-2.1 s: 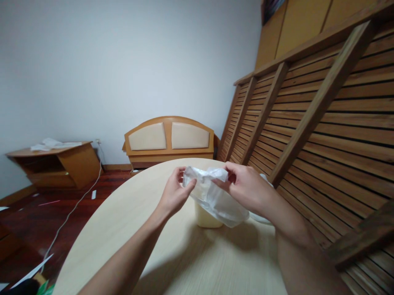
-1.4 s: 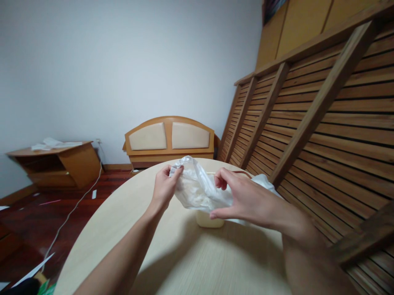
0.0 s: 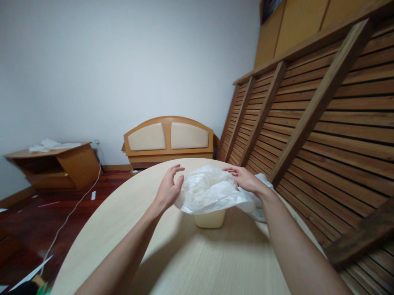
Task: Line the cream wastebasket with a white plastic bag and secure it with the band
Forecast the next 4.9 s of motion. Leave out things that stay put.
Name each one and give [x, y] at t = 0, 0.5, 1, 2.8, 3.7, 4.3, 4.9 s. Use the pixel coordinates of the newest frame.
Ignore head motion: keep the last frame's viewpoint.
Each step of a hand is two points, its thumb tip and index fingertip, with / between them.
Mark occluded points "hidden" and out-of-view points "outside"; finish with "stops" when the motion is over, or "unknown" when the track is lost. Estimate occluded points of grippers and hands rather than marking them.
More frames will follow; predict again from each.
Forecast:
white plastic bag: [211, 190] [215, 191] [215, 194] [200, 214] [201, 217] [201, 213] [199, 210]
cream wastebasket: [209, 216] [210, 217] [210, 218] [186, 209] stops
left hand: [185, 178]/[186, 171] [208, 210]/[190, 169] [208, 206]/[190, 166] unknown

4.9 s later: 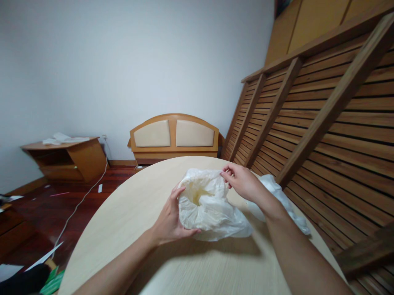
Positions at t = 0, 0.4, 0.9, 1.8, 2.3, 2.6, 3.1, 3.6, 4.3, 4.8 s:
white plastic bag: [209, 207] [210, 209] [211, 216] [215, 217] [216, 217] [212, 217] [209, 210] [205, 210] [205, 207] [203, 207]
left hand: [198, 231]/[185, 188] [198, 231]/[185, 188] [199, 233]/[184, 187] [192, 220]/[193, 210] [204, 234]/[215, 227] [207, 239]/[211, 232] [209, 238]/[215, 230] [209, 236]/[217, 227] [203, 228]/[212, 217] [202, 227]/[214, 217]
right hand: [219, 174]/[221, 179] [221, 173]/[215, 171] [203, 184]/[195, 180] [210, 178]/[205, 177] [207, 179]/[203, 177] [206, 178]/[203, 175] [204, 179]/[201, 177] [214, 178]/[206, 176] [222, 173]/[216, 172] [210, 185]/[211, 179]

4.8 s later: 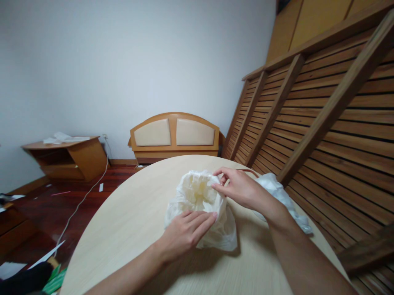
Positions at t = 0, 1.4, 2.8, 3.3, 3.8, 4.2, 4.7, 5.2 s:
white plastic bag: [204, 206] [196, 198] [207, 207] [210, 214] [201, 215] [199, 221] stops
cream wastebasket: [201, 200] [195, 195] [204, 200] [205, 202] [199, 207] [197, 212] [194, 212] [193, 214]
left hand: [204, 227]/[216, 216] [200, 218]/[208, 210] [202, 223]/[209, 219] [194, 213]/[200, 198] [181, 201]/[186, 192] [187, 202]/[192, 192] [180, 197]/[185, 192] [180, 198]/[186, 194]
right hand: [212, 184]/[212, 178] [211, 180]/[214, 178] [214, 180]/[204, 176] [210, 185]/[199, 182] [210, 190]/[198, 187] [206, 195]/[193, 192] [204, 197]/[196, 186] [220, 193]/[213, 182]

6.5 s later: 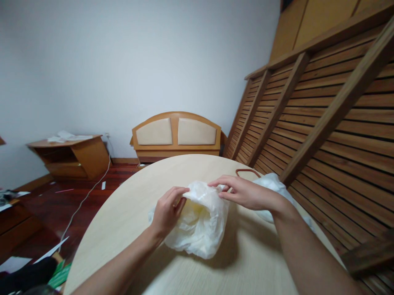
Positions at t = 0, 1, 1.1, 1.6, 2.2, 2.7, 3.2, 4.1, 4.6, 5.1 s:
white plastic bag: [198, 221] [189, 220] [190, 218] [198, 208] [200, 205] [200, 205] [201, 203] [206, 202] [212, 208] [216, 211]
cream wastebasket: [195, 214] [199, 199] [200, 196] [205, 189] [202, 190] [202, 190] [201, 189] [207, 189] [215, 193] [217, 196]
left hand: [183, 197]/[189, 194] [186, 181]/[188, 180] [188, 176]/[190, 177] [199, 181]/[202, 174] [200, 184]/[201, 185] [200, 183]/[201, 184] [199, 183]/[199, 183] [205, 191]/[203, 189] [213, 207]/[211, 204] [216, 212]/[214, 210]
right hand: [217, 193]/[209, 188] [209, 190]/[210, 177] [214, 194]/[211, 174] [222, 179]/[216, 172] [207, 189]/[206, 187] [207, 186]/[208, 186] [216, 191]/[221, 191] [222, 172]/[227, 174] [234, 168]/[231, 168] [236, 168]/[234, 168]

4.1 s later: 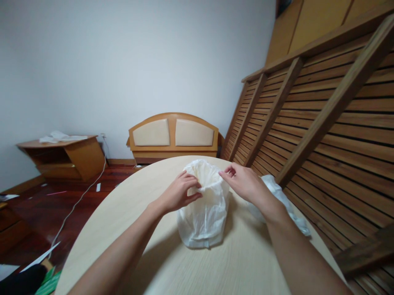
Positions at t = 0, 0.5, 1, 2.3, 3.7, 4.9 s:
white plastic bag: [204, 206] [210, 213] [214, 216] [205, 225] [197, 234] [193, 226]
cream wastebasket: [204, 193] [212, 197] [214, 200] [206, 201] [203, 195] [200, 199]
left hand: [202, 195]/[200, 193] [211, 211]/[208, 209] [213, 217]/[212, 215] [193, 184]/[202, 179] [191, 180]/[196, 177] [190, 183]/[196, 178]
right hand: [219, 175]/[225, 177] [231, 172]/[228, 171] [234, 171]/[231, 170] [216, 182]/[213, 176] [189, 224]/[197, 215] [193, 241]/[203, 221]

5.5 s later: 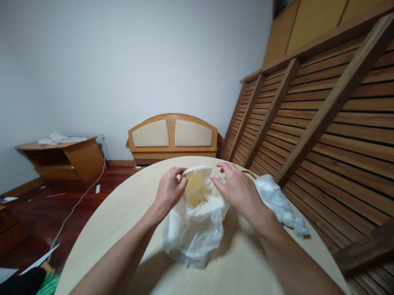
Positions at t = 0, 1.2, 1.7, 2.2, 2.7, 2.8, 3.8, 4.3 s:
white plastic bag: [196, 218] [206, 226] [216, 227] [213, 221] [212, 219] [210, 221] [216, 228] [214, 228]
cream wastebasket: [198, 197] [199, 205] [205, 208] [202, 201] [201, 200] [199, 200] [205, 200] [200, 205]
left hand: [184, 177]/[189, 173] [190, 181]/[194, 179] [196, 187]/[197, 184] [188, 182]/[190, 184] [186, 182]/[188, 182] [186, 182]/[188, 182] [191, 187]/[195, 186] [193, 189]/[196, 187]
right hand: [213, 177]/[215, 169] [206, 184]/[204, 181] [205, 184]/[203, 185] [214, 181]/[209, 174] [209, 181]/[204, 181] [204, 188]/[199, 188] [200, 216]/[197, 222] [203, 199]/[200, 201]

